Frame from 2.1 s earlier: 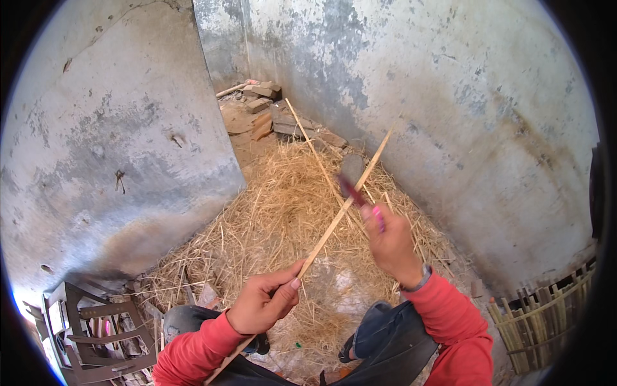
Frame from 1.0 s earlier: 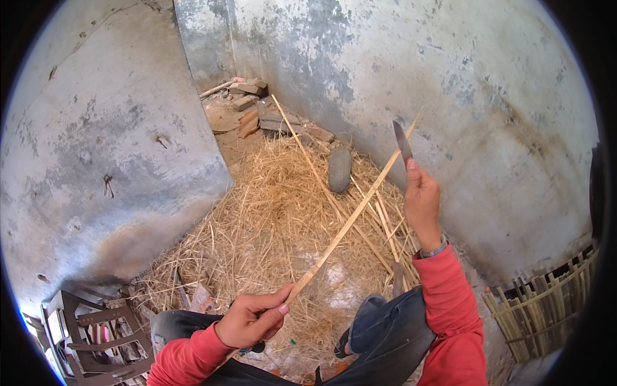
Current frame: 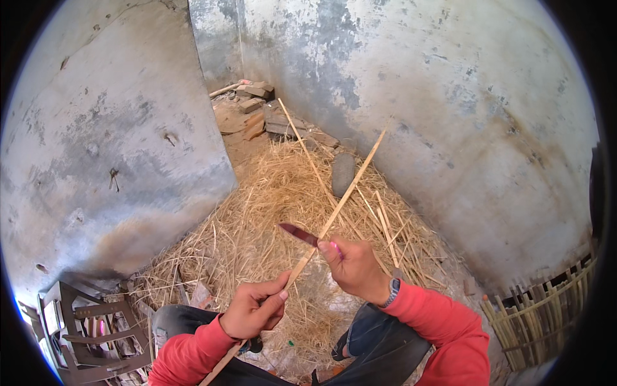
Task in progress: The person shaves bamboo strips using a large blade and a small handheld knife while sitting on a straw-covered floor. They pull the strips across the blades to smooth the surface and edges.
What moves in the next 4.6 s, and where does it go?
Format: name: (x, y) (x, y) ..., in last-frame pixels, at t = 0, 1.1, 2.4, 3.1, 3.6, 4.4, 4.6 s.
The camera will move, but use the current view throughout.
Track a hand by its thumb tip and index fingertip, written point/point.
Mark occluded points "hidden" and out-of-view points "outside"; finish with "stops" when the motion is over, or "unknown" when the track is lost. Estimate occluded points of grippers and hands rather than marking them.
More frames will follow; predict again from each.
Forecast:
long thin bamboo strip: (305, 259) (323, 253) (298, 260) (331, 261) (298, 269) (288, 284) (289, 284)
small knife with pink handle: (314, 241) (363, 208) (314, 253) (419, 185) (327, 246) (323, 251) (317, 254)
left hand: (285, 296)/(295, 273) (292, 297)/(304, 268) (277, 294)/(290, 268) (285, 310)/(304, 287) (292, 289)/(301, 270) (280, 294)/(296, 286) unknown
right hand: (325, 239)/(336, 250) (346, 220)/(344, 227) (317, 261)/(334, 265) (395, 192)/(384, 199) (328, 256)/(342, 266) (314, 262)/(329, 263) (327, 254)/(339, 260)

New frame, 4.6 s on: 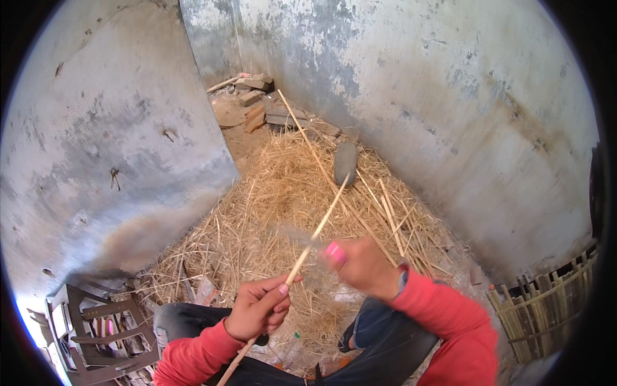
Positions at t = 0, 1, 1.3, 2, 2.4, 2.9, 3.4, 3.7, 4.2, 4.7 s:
small knife with pink handle: (318, 244) (392, 181) (386, 188) (347, 203) (339, 220) (337, 219) (354, 196) (336, 215) (310, 263) (348, 209)
right hand: (327, 244)/(340, 250) (390, 182)/(379, 211) (383, 194)/(369, 212) (349, 218)/(354, 225) (347, 223)/(352, 233) (344, 227)/(348, 239) (360, 204)/(362, 219) (344, 219)/(349, 227) (323, 256)/(329, 263) (354, 212)/(359, 226)

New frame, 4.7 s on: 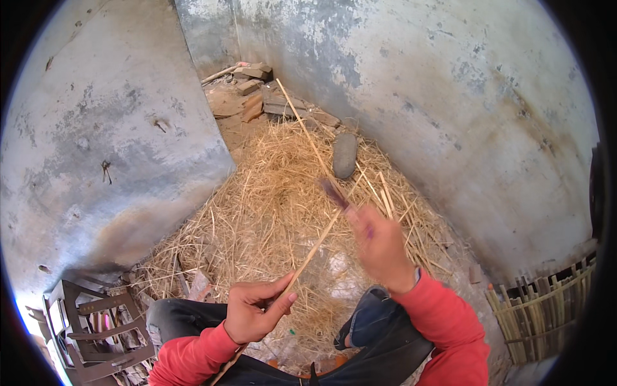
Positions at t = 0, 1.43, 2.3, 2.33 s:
long thin bamboo strip: (295, 278) (289, 272) (307, 272) (306, 272)
small knife with pink handle: (347, 207) (294, 268) (349, 212) (347, 213)
right hand: (353, 211)/(358, 226) (308, 263)/(320, 268) (342, 231)/(347, 236) (342, 232)/(346, 237)

